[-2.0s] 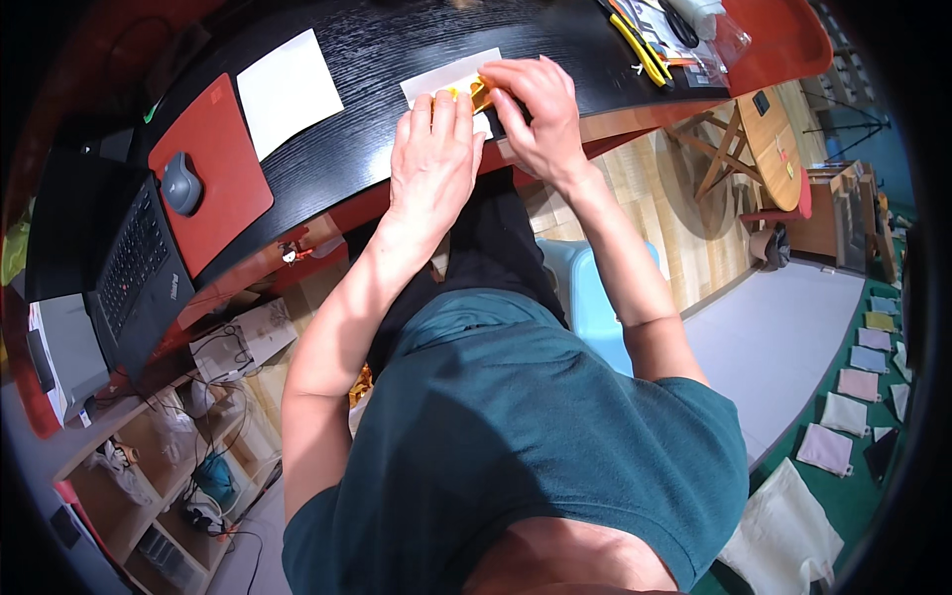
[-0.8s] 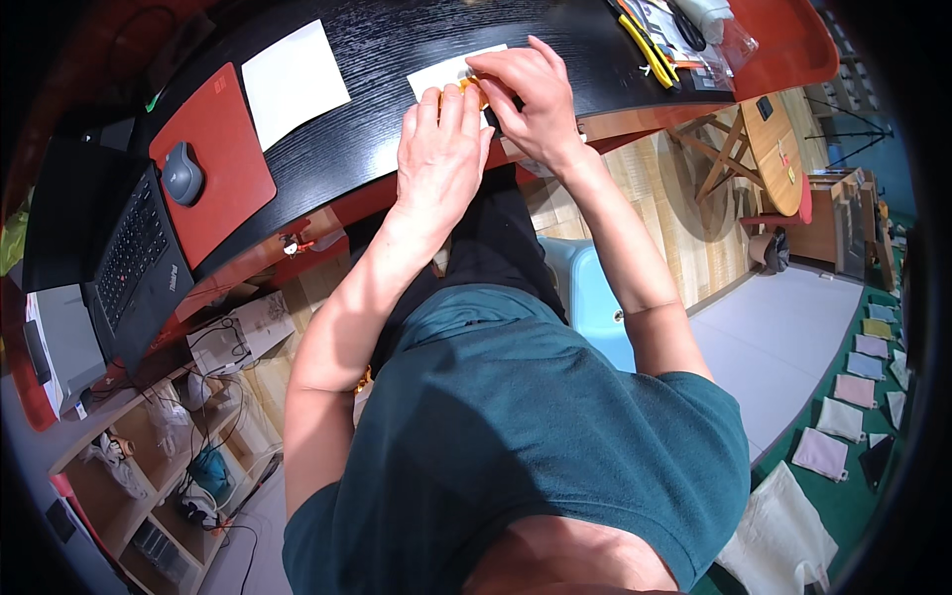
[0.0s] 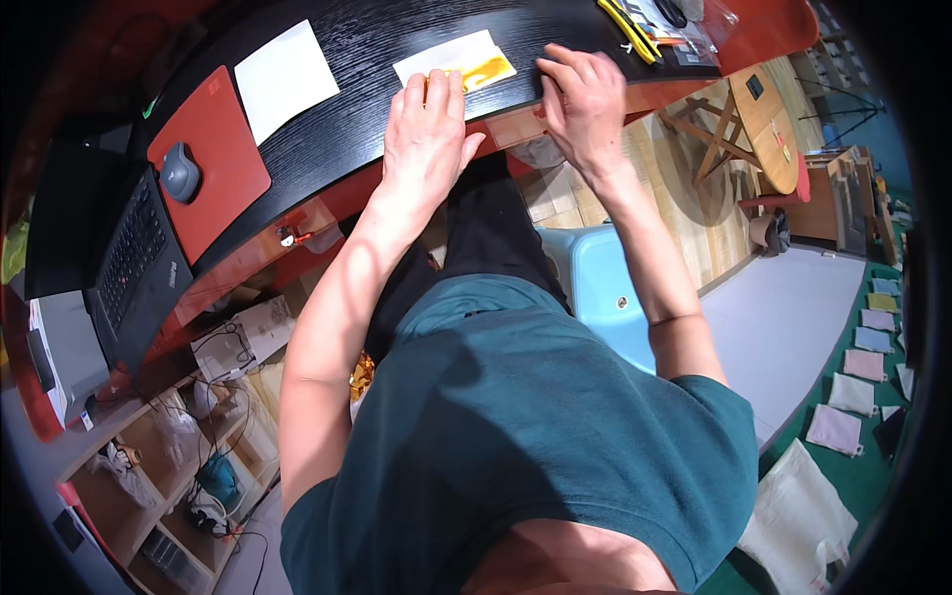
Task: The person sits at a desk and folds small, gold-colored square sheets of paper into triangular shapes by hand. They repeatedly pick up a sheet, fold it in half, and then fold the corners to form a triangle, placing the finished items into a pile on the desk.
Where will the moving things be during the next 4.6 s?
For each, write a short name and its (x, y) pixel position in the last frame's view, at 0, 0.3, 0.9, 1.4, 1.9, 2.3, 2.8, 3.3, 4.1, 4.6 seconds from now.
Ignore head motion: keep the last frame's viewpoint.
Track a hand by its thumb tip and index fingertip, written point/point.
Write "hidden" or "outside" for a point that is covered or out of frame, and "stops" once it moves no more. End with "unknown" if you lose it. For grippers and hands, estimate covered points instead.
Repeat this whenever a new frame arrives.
gold foil paper sheet with white back: (458, 68) (456, 64) (454, 71) (437, 89) (437, 84) (431, 84) (427, 91) (428, 90) (437, 90) (438, 86)
left hand: (470, 133)/(456, 71) (460, 125)/(452, 70) (434, 133)/(441, 76) (435, 161)/(429, 113) (410, 124)/(407, 105) (402, 118)/(403, 103) (422, 141)/(425, 109) (423, 142)/(425, 112) (425, 142)/(423, 115) (402, 114)/(391, 107)
right hand: (546, 79)/(541, 62) (478, 77)/(488, 60) (433, 110)/(484, 47) (450, 134)/(439, 109) (434, 119)/(438, 112) (427, 102)/(433, 93) (437, 95)/(439, 81) (437, 95)/(445, 80) (454, 137)/(435, 122) (450, 141)/(418, 118)

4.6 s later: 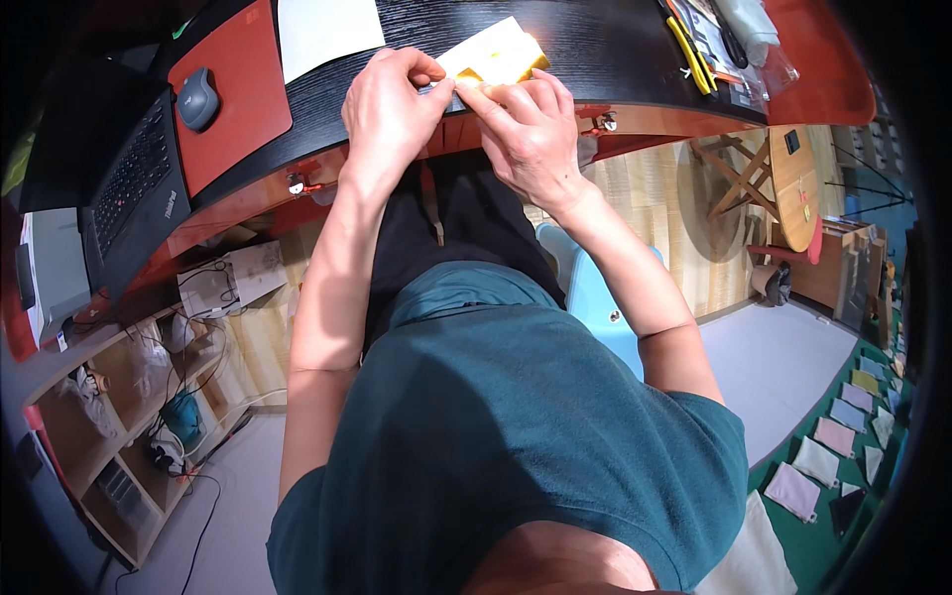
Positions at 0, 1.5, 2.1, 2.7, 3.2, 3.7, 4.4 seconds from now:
gold foil paper sheet with white back: (489, 61) (497, 84) (501, 62) (497, 59) (492, 58) (491, 57) (498, 63)
left hand: (445, 81)/(434, 71) (483, 98)/(482, 85) (498, 77)/(495, 60) (491, 86)/(497, 67) (487, 94)/(507, 74) (478, 102)/(510, 78) (481, 92)/(494, 73)
right hand: (488, 119)/(462, 89) (536, 118)/(521, 98) (532, 98)/(532, 86) (519, 69)/(525, 63) (522, 70)/(532, 69) (520, 72)/(533, 70) (526, 98)/(531, 83)

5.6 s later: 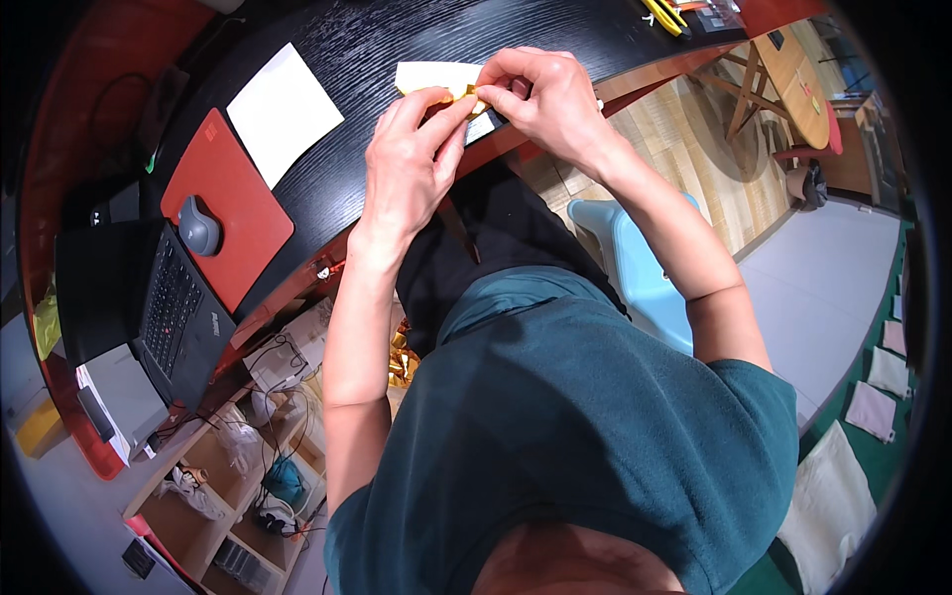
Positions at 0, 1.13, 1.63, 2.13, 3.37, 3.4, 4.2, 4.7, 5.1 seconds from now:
gold foil paper sheet with white back: (452, 83) (455, 85) (462, 85) (465, 85) (471, 77) (472, 76) (478, 78) (473, 88) (466, 89)
left hand: (462, 125)/(471, 98) (457, 137)/(482, 104) (458, 142)/(487, 102) (455, 135)/(486, 101) (474, 104)/(480, 85) (474, 104)/(480, 85) (472, 96)/(481, 79) (453, 97)/(465, 75) (440, 86)/(442, 73)
right hand: (484, 89)/(487, 77) (488, 93)/(496, 89) (523, 115)/(504, 93) (519, 126)/(498, 97) (493, 98)/(519, 83) (493, 98)/(519, 83) (503, 73)/(503, 65) (475, 116)/(500, 71) (467, 70)/(474, 45)

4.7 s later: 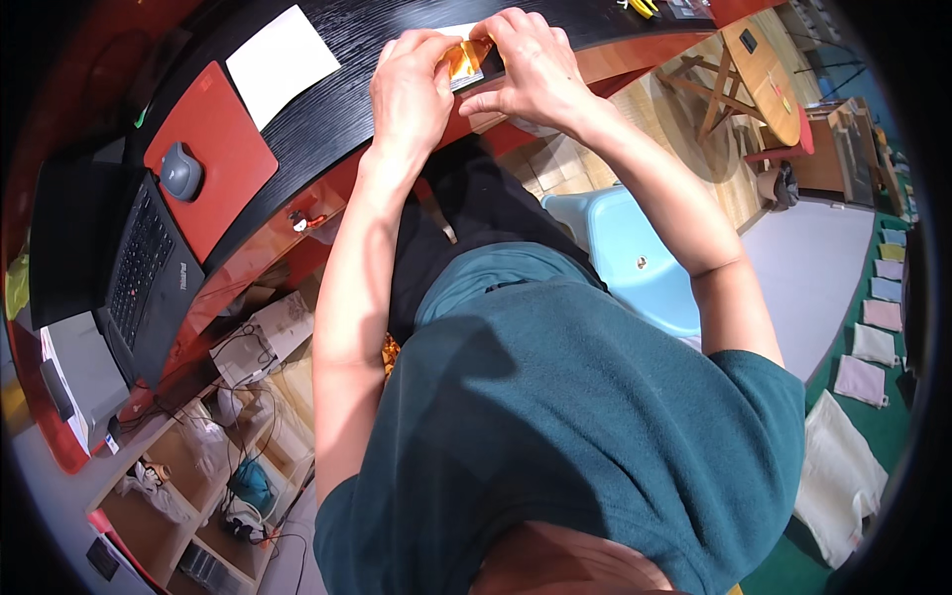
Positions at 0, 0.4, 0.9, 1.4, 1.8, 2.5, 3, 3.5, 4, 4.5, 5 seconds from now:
gold foil paper sheet with white back: (463, 55) (456, 56) (449, 64) (456, 72) (456, 90) (438, 50) (441, 57) (447, 71) (450, 91) (420, 63) (420, 71)
left hand: (444, 62)/(456, 42) (431, 54)/(434, 42) (421, 57)/(425, 45) (426, 95)/(436, 54) (434, 114)/(439, 80) (400, 65)/(396, 56) (449, 114)/(436, 64) (413, 91)/(388, 58) (380, 92)/(381, 83) (375, 65)/(353, 58) (380, 84)/(367, 74)
right hand: (463, 80)/(488, 42) (459, 37)/(466, 17) (476, 46)/(462, 36) (456, 88)/(453, 47) (496, 85)/(470, 64) (484, 49)/(467, 32) (491, 86)/(460, 48) (487, 62)/(485, 32) (508, 63)/(496, 57) (470, 67)/(468, 52) (448, 77)/(460, 57)

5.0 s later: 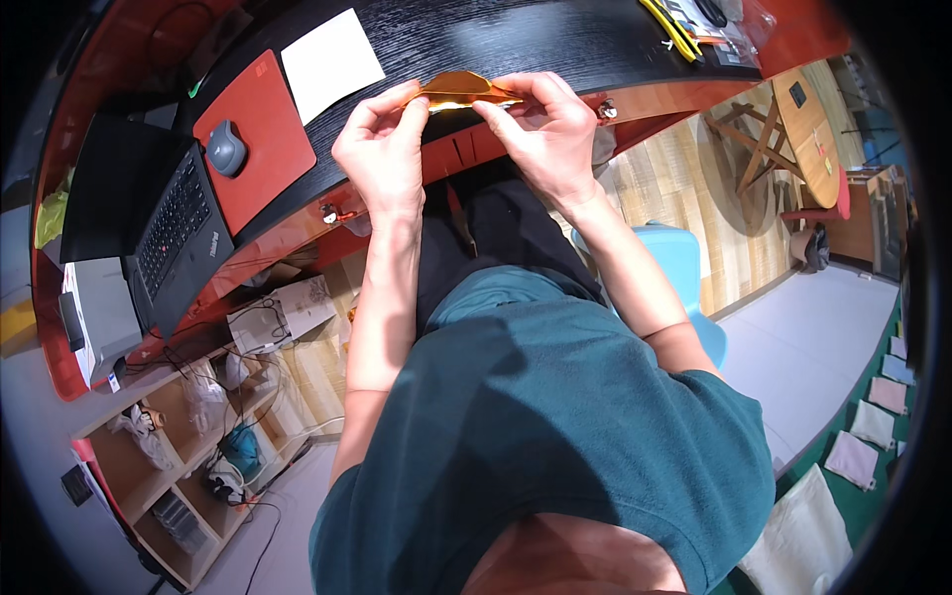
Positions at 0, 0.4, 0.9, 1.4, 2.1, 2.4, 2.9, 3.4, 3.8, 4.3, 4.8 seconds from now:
gold foil paper sheet with white back: (460, 91) (473, 79) (467, 78) (470, 91) (474, 75) hidden hidden hidden hidden hidden hidden
gold foil paper sheet with white back: (332, 64) (332, 64) (332, 64) (332, 64) (332, 64) (370, 60) (414, 90) (419, 76) (408, 63) (404, 54) (402, 52)
left hand: (421, 98)/(410, 86) (435, 109)/(427, 94) (426, 103)/(419, 77) (436, 96)/(434, 85) (396, 90)/(373, 83) (436, 102)/(405, 83) (431, 155)/(429, 139) (397, 104)/(388, 104) (383, 71)/(368, 71) (459, 103)/(440, 61) (457, 100)/(433, 58)
right hand: (485, 100)/(498, 82) (512, 88)/(510, 61) (506, 91)/(505, 63) (500, 80)/(505, 75) (504, 62)/(501, 73) outside (484, 136)/(468, 118) (460, 72)/(461, 71) (442, 40)/(449, 37) (441, 38)/(439, 31) (441, 38)/(425, 32)

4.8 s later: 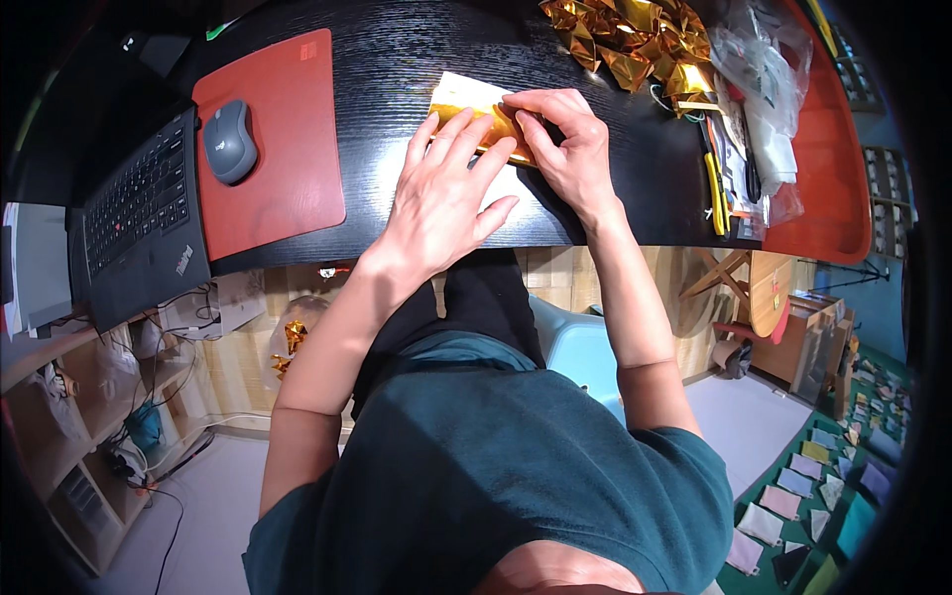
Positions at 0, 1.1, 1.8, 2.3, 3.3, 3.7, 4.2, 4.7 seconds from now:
gold foil paper sheet with white back: (483, 119) (482, 115) (484, 123) (485, 127) (490, 142) (497, 138) (490, 129) (486, 129)
left hand: (510, 194)/(508, 137) (502, 195)/(506, 135) (528, 202)/(498, 134) (539, 209)/(504, 139) (463, 162)/(481, 138) (452, 155)/(482, 133) (435, 139)/(477, 118) (441, 137)/(475, 118)
right hand: (521, 116)/(510, 100) (505, 119)/(498, 106) (524, 130)/(508, 114) (528, 134)/(511, 118) (521, 197)/(509, 167) (576, 186)/(573, 170) (478, 150)/(517, 122) (479, 148)/(496, 125)

